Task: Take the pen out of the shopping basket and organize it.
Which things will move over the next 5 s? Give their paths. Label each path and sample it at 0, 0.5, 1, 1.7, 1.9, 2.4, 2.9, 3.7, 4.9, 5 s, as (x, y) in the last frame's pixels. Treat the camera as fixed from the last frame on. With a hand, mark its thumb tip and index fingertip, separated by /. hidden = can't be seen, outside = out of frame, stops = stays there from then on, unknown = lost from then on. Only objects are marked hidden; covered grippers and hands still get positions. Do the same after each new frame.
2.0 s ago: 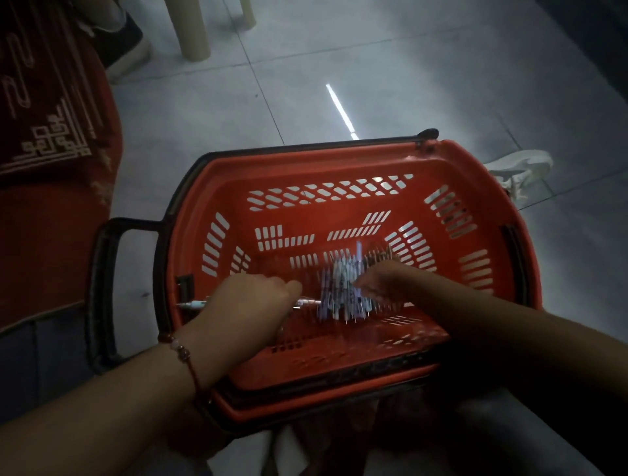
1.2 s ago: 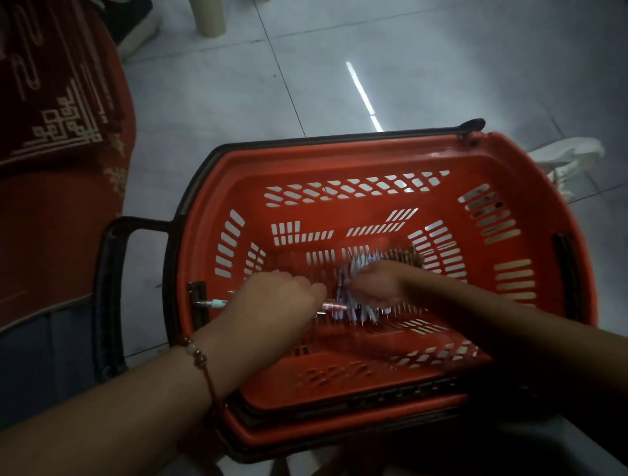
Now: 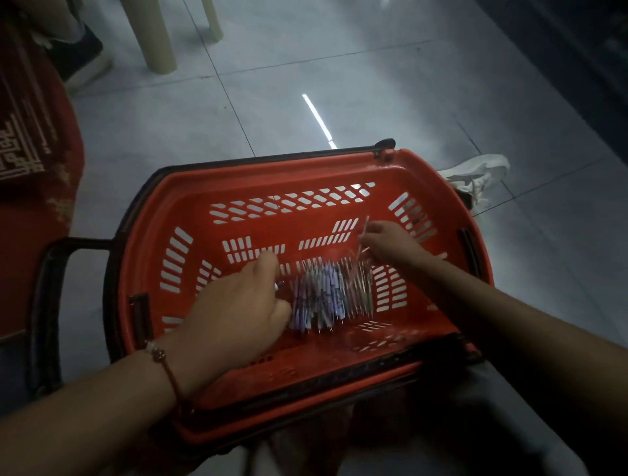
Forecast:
pink pen: (362, 238) (352, 273) hidden hidden hidden hidden hidden (347, 288) stops
light blue pen: hidden hidden (293, 280) (323, 256) (325, 263) hidden hidden hidden hidden hidden
left hand: (288, 285)/(280, 275) (288, 290)/(297, 281) (314, 268)/(303, 272) (283, 328)/(287, 300) (276, 327)/(276, 285) (264, 329)/(260, 286) (320, 326)/(306, 282) (312, 299)/(284, 310) (303, 279)/(304, 254) (305, 270)/(297, 254)
right hand: (361, 236)/(355, 239) (353, 268)/(361, 272) (304, 304)/(290, 290) (320, 276)/(323, 273) (325, 279)/(334, 284) (324, 279)/(330, 283) (391, 318)/(378, 293) (360, 294)/(348, 260) (327, 381)/(292, 339) (336, 382)/(303, 340)

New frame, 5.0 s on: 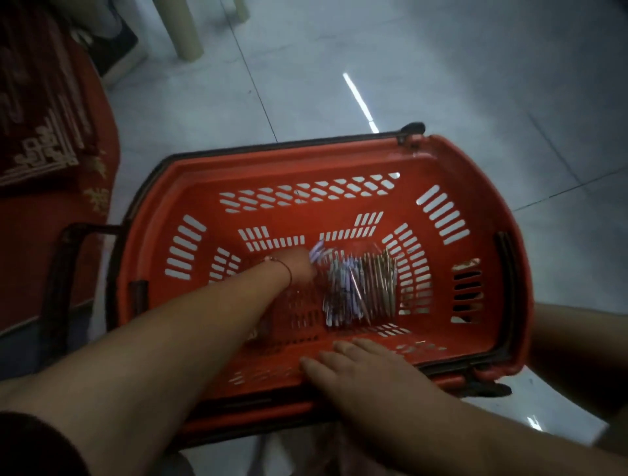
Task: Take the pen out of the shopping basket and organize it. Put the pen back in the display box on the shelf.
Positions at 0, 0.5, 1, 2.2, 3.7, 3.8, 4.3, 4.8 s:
bunch of purple and mint pens: (316, 251) (317, 276) hidden hidden hidden hidden hidden hidden
left hand: (316, 264)/(310, 246) (269, 268)/(266, 262) unknown
right hand: (327, 394)/(298, 344) (353, 407)/(357, 268) unknown

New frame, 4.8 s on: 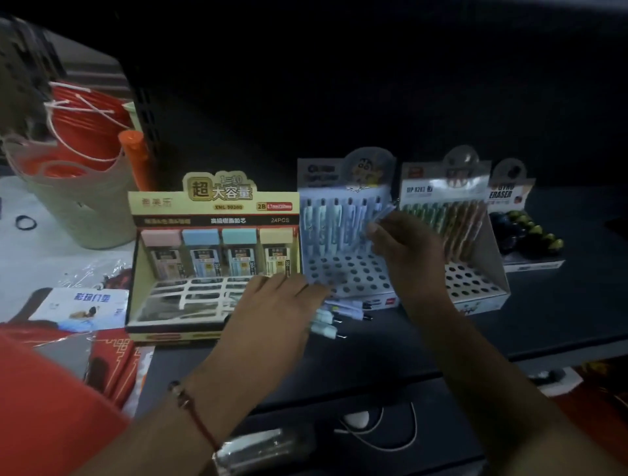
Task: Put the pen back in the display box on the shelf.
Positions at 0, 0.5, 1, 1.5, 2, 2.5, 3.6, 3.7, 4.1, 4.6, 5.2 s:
bunch of purple and mint pens: (334, 316) (342, 313) (340, 323) (351, 329) (358, 328) (340, 318) (336, 318) (335, 316) (339, 334) (344, 333) (420, 312)
purple pen: (373, 226) (358, 223) (351, 228) stops
purple pen: hidden hidden hidden (367, 318) (393, 293) (402, 238) (366, 230) stops
purple pen: hidden hidden hidden hidden hidden hidden hidden hidden (345, 311) (385, 287) (453, 251)
left hand: (286, 345)/(320, 299) (298, 326)/(326, 287) (297, 347)/(330, 300) (317, 346)/(342, 316) (324, 366)/(357, 304) (306, 359)/(333, 297) (303, 345)/(332, 291) (299, 343)/(328, 288) (308, 353)/(332, 306) (304, 354)/(351, 293) (469, 326)/(419, 287)
right hand: (370, 226)/(369, 234) (359, 219)/(358, 221) (354, 237)/(353, 250) (350, 296)/(347, 294) (395, 288)/(394, 285) (422, 225)/(412, 227) (375, 226)/(364, 235) (366, 230)/(363, 218) (346, 311)/(340, 292) (420, 267)/(421, 272) (486, 235)/(471, 236)

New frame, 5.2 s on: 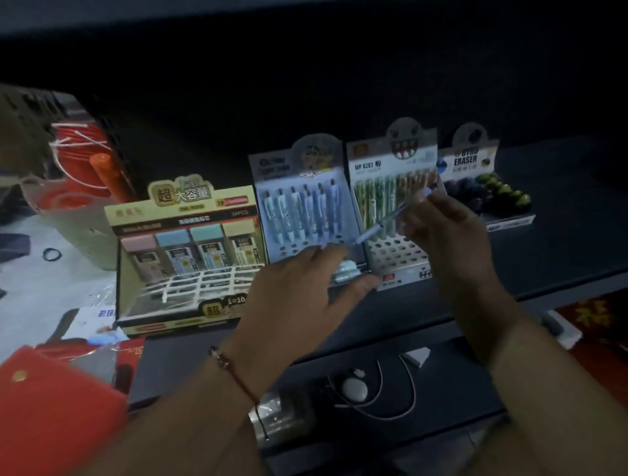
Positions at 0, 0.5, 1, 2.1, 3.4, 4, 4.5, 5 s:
bunch of purple and mint pens: (345, 272) (340, 273) (328, 271) (316, 281) hidden hidden hidden hidden
purple pen: (391, 217) (346, 210) (339, 210) (330, 206) stops
mint pen: hidden hidden hidden (316, 275) (315, 208) (282, 220) (277, 219) (272, 216)
mint pen: hidden hidden hidden hidden (290, 247) (290, 270) stops
left hand: (378, 276)/(352, 252) (361, 275)/(339, 269) (351, 272)/(330, 272) (345, 285)/(329, 265) (268, 268)/(287, 233) (280, 273)/(295, 252) stops
right hand: (416, 197)/(406, 201) (347, 194)/(349, 210) (332, 195)/(342, 195) (320, 274)/(312, 276) (353, 197)/(348, 211) (291, 206)/(290, 198) (278, 212)/(282, 223) (279, 217)/(279, 212)

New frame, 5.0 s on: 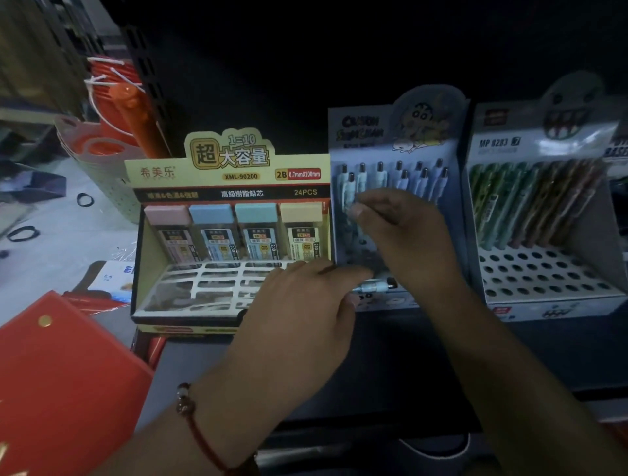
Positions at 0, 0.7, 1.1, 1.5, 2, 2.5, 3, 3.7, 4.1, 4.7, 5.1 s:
mint pen: (371, 286) (429, 267) (422, 221) (384, 213) (365, 207) stops
left hand: (354, 290)/(377, 263) (403, 315)/(391, 259) (422, 345)/(397, 267) (417, 347)/(394, 279) (411, 358)/(390, 297) (410, 353)/(397, 288) unknown
right hand: (357, 204)/(355, 196) (469, 222)/(462, 240) (448, 204)/(437, 204) (396, 197)/(387, 201) (369, 191)/(365, 207) (390, 222)/(388, 186) outside unknown

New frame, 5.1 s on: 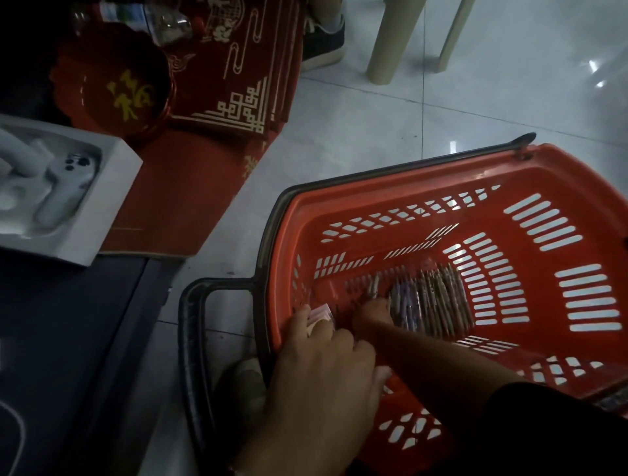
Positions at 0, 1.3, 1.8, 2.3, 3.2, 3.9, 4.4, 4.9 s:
bunch of mint pens: (373, 288) (380, 342) (329, 327) (386, 336) hidden hidden hidden hidden
left hand: (397, 358)/(368, 345) (353, 353)/(347, 333) (341, 324)/(306, 320) (315, 379)/(346, 296) unknown
right hand: (355, 310)/(366, 307) (372, 266)/(350, 342) unknown

